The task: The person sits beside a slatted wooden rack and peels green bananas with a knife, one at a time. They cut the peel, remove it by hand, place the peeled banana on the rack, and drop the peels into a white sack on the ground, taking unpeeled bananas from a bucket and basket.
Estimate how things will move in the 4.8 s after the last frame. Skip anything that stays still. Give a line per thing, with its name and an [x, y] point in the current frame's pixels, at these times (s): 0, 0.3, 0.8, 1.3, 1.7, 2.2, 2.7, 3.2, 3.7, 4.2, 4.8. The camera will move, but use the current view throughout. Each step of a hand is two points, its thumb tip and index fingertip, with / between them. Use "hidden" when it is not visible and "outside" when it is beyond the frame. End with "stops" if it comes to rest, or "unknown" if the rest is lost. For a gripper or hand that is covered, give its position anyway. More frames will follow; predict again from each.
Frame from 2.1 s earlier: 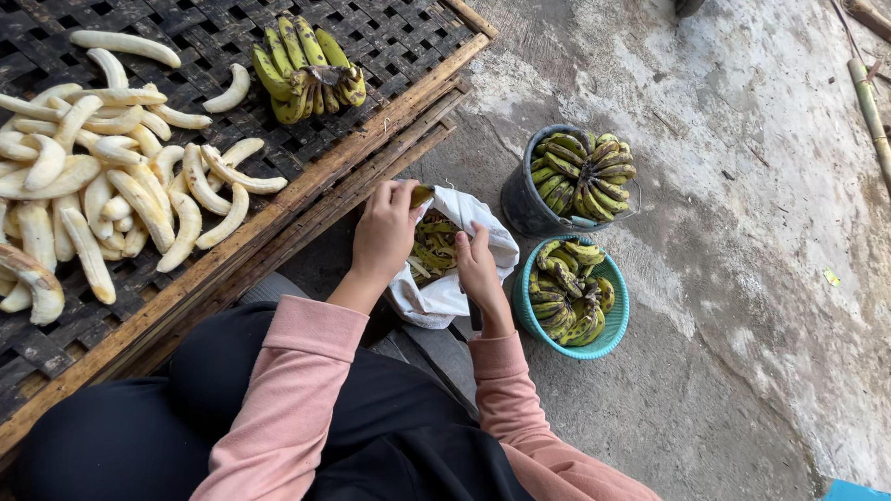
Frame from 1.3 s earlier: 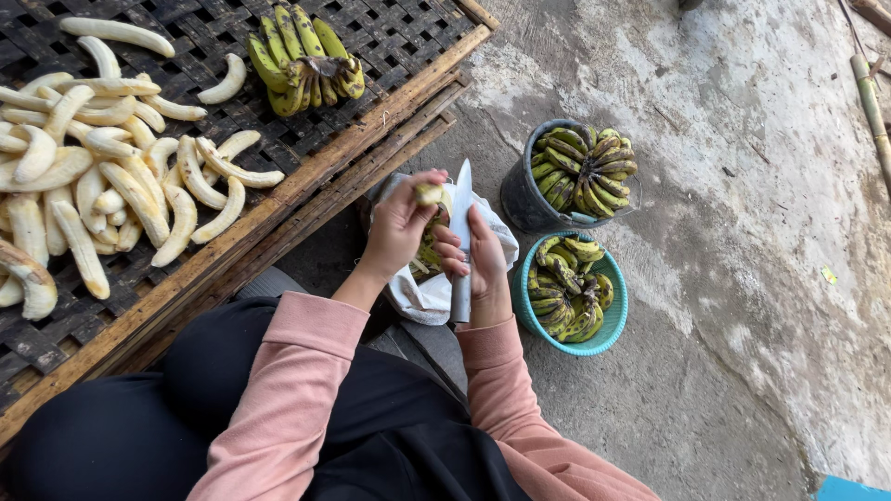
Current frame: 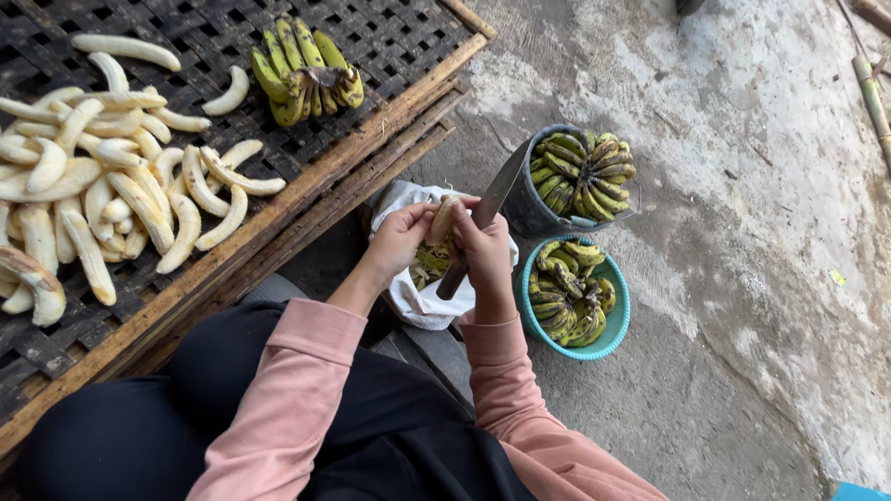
kitchen knife: [484, 216] [467, 221] [423, 153] [388, 97] [412, 147] [449, 224] [453, 243] [455, 257] [466, 192] [475, 254] [486, 228]
small banana: [441, 220] [425, 223] [238, 140] [71, 145] stops
small banana: hidden hidden hidden hidden [375, 39] [396, 188] [396, 192] [390, 184] [414, 197] [389, 181] [427, 207]
left hand: [432, 211]/[449, 213] [418, 206]/[439, 212] [266, 153]/[234, 136] [222, 129]/[189, 108] [311, 132]/[286, 113] [406, 202]/[389, 177] [410, 215]/[422, 189] [388, 189]/[391, 155] [418, 204]/[423, 188] [388, 179]/[394, 164] [423, 199]/[429, 185]
right hand: [463, 210]/[449, 206] [441, 211]/[434, 215] [456, 190]/[460, 181] [350, 63]/[356, 76] [360, 84]/[378, 71] [453, 213]/[451, 185] [443, 224]/[439, 205] [466, 226]/[443, 234] [434, 189]/[431, 188] [465, 229]/[457, 232] [465, 216]/[464, 211]

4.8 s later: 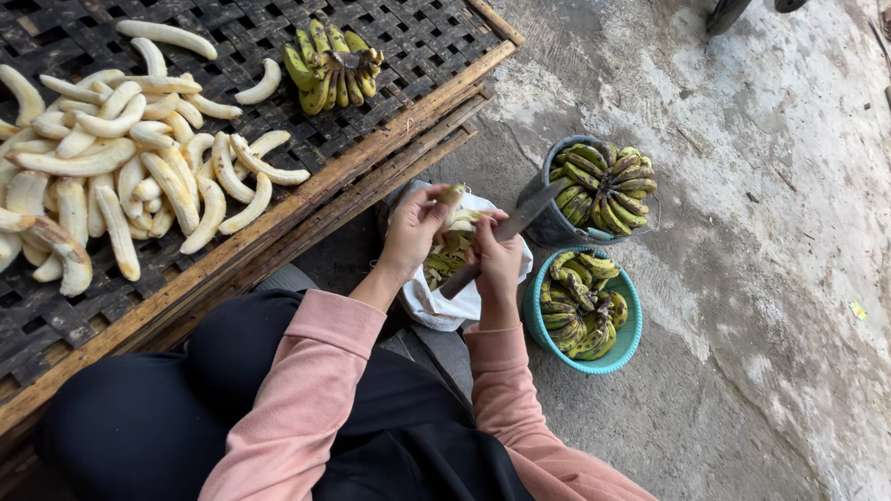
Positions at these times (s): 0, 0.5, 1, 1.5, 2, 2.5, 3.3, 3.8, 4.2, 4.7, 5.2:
kitchen knife: [504, 234] [477, 229] [454, 197] [432, 167] [413, 140] [316, 132] [500, 240] [509, 244] [525, 250] [541, 258] [408, 80]
small banana: [448, 209] [398, 189] [436, 231] [386, 186] [174, 122] stops
left hand: [444, 201]/[451, 187] [403, 175]/[394, 156] [439, 228]/[452, 206] [371, 170]/[378, 160] [141, 159]/[95, 158] [103, 191]/[61, 190] [231, 154]/[216, 156] [233, 202]/[209, 198] [455, 245]/[455, 244] [436, 242]/[442, 226] [322, 141]/[318, 130]
right hand: [484, 220]/[483, 215] [449, 226]/[454, 204] [500, 187]/[494, 183] [491, 236]/[504, 226] [382, 134]/[382, 124] [301, 157]/[310, 155] [483, 250]/[486, 233] [490, 252]/[493, 237] [505, 260]/[509, 245] [519, 260]/[524, 246] [380, 43]/[382, 74]

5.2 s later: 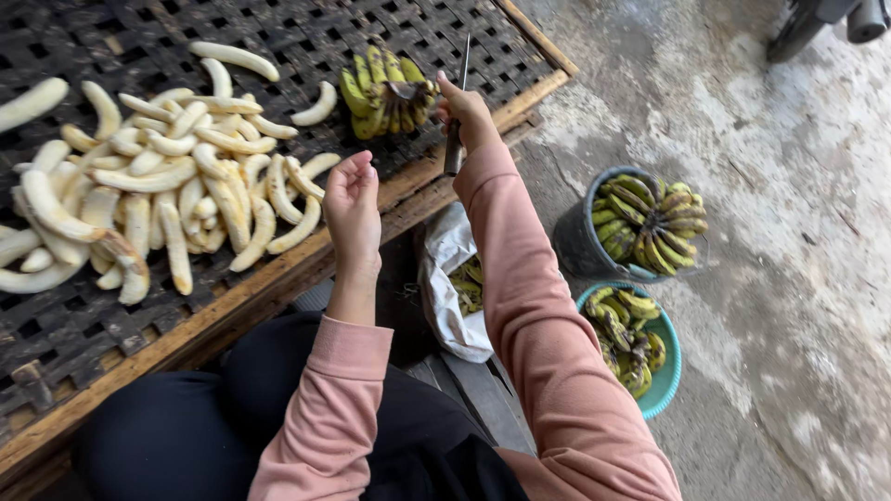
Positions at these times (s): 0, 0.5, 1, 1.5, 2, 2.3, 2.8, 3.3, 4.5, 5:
kitchen knife: [459, 106] [471, 135] [494, 195] [521, 263] [516, 276] [513, 283] [524, 274] [544, 231] [585, 253] [464, 141]
bunch of green bananas: [388, 95] [403, 113] stops
small banana: hidden [452, 98] [445, 206] [490, 252] [499, 252] [500, 254] [449, 218] [473, 264] [413, 218] [259, 116]
left hand: [373, 166]/[369, 155] [398, 170]/[389, 157] [461, 216]/[456, 209] [481, 259]/[493, 233] [492, 261]/[506, 242] [496, 256]/[503, 242] [464, 223]/[440, 180] [476, 252]/[493, 247] [419, 213]/[413, 187] [320, 166]/[320, 152]
right hand: [434, 70]/[434, 98] [432, 129]/[454, 106] [449, 253]/[468, 220] [523, 277]/[541, 241] [522, 269]/[519, 254] [532, 254]/[507, 270] [503, 273]/[511, 249] [550, 241]/[548, 237] [564, 233]/[561, 230] [445, 119]/[444, 141]

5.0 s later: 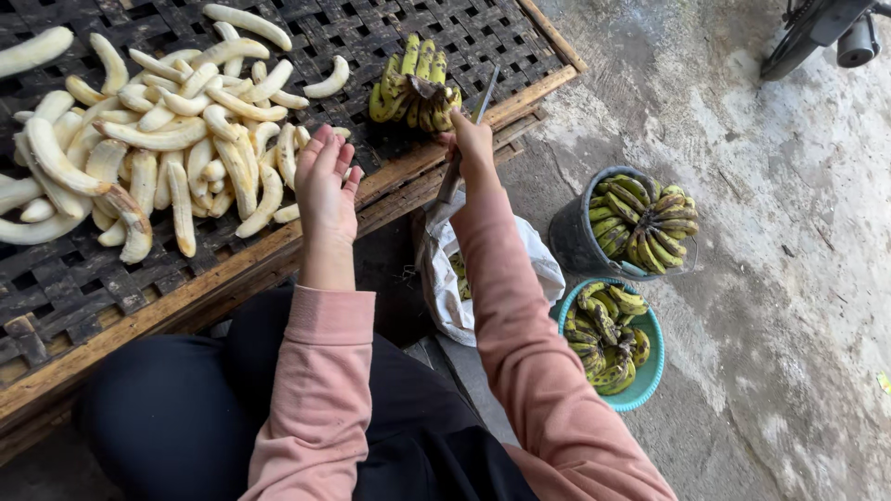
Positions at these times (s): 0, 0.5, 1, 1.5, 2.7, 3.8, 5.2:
kitchen knife: [471, 128] [492, 138] [500, 262] hidden [520, 283] [539, 271] [591, 238]
small banana: hidden [481, 116] [457, 242] [470, 213] [436, 184] [426, 189] [491, 227]
left hand: [330, 139]/[329, 126] [378, 137]/[367, 125] [452, 203]/[457, 210] [469, 230]/[470, 197] [432, 179]/[441, 154] [407, 169]/[416, 177] [479, 236]/[470, 220]
right hand: [453, 105]/[451, 127] [466, 123]/[489, 121] [514, 242]/[510, 220] [515, 253]/[516, 217] [527, 252]/[520, 248] [528, 244]/[525, 238] [553, 222]/[552, 219]

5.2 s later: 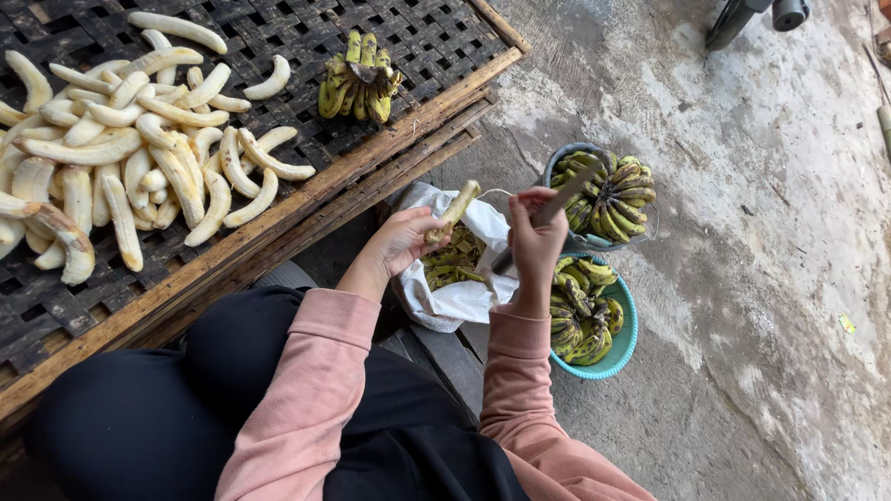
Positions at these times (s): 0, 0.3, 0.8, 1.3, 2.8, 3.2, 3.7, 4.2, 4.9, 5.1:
kitchen knife: [548, 213] [492, 251] [478, 243] [512, 247] hidden [542, 188] [497, 243] [407, 86] [374, 92] [387, 108]
bunch of green bananas: [359, 81] [359, 81] [359, 81] [359, 81] [359, 81] [359, 81] [359, 81] [354, 80] [333, 104] [336, 101]
small banana: [452, 213] [435, 206] [437, 210] [434, 224] [410, 201] [416, 233] [188, 98] stops
left hand: [441, 223]/[432, 209] [445, 218]/[447, 198] [452, 237]/[445, 193] [448, 224]/[457, 220] [399, 184]/[399, 181] [425, 216]/[440, 187] [272, 98]/[190, 56] [295, 124]/[273, 105] [345, 161]/[320, 128] [354, 165]/[357, 133]
right hand: [511, 201]/[510, 199] [465, 245]/[471, 229] [442, 250]/[445, 246] [509, 214]/[519, 199] [431, 236]/[439, 208] [515, 181]/[513, 174] [480, 226]/[483, 219] [367, 75]/[374, 77] [362, 119]/[354, 61] [360, 115]/[354, 72]

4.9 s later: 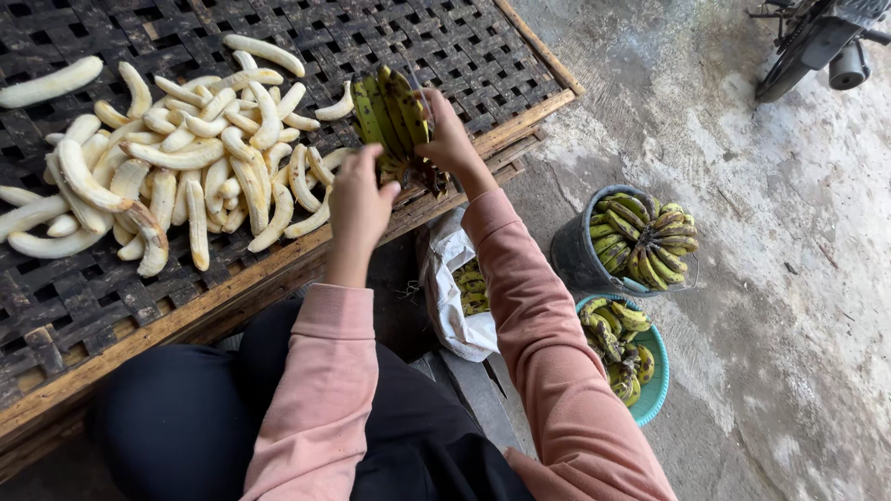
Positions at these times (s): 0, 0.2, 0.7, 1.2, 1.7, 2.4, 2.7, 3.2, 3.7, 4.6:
kitchen knife: [432, 122] [441, 138] [509, 178] [516, 224] [523, 267] [521, 271] [528, 276] [537, 283] [512, 258] [544, 273]
bunch of green bananas: [395, 132] [398, 129] [402, 118] stops
small banana: [412, 111] [416, 107] [482, 160] [476, 220] [493, 240] [473, 230] [485, 243] [471, 233] [479, 245] [387, 173]
left hand: [398, 185]/[379, 152] [405, 189]/[412, 159] [416, 172]/[421, 144] [480, 232]/[480, 209] [500, 249]/[513, 231] [470, 219]/[473, 210] [482, 236]/[487, 219] [474, 231]/[470, 219] [473, 241]/[477, 235] [396, 168]/[390, 162]
right hand: [417, 146]/[417, 93] [416, 143]/[415, 103] [463, 175]/[473, 167] [516, 253]/[531, 224] [548, 245]/[515, 248] [482, 262]/[505, 239] [519, 245]/[518, 242] [524, 268]/[527, 260] [488, 256]/[488, 249] [536, 253]/[543, 248]

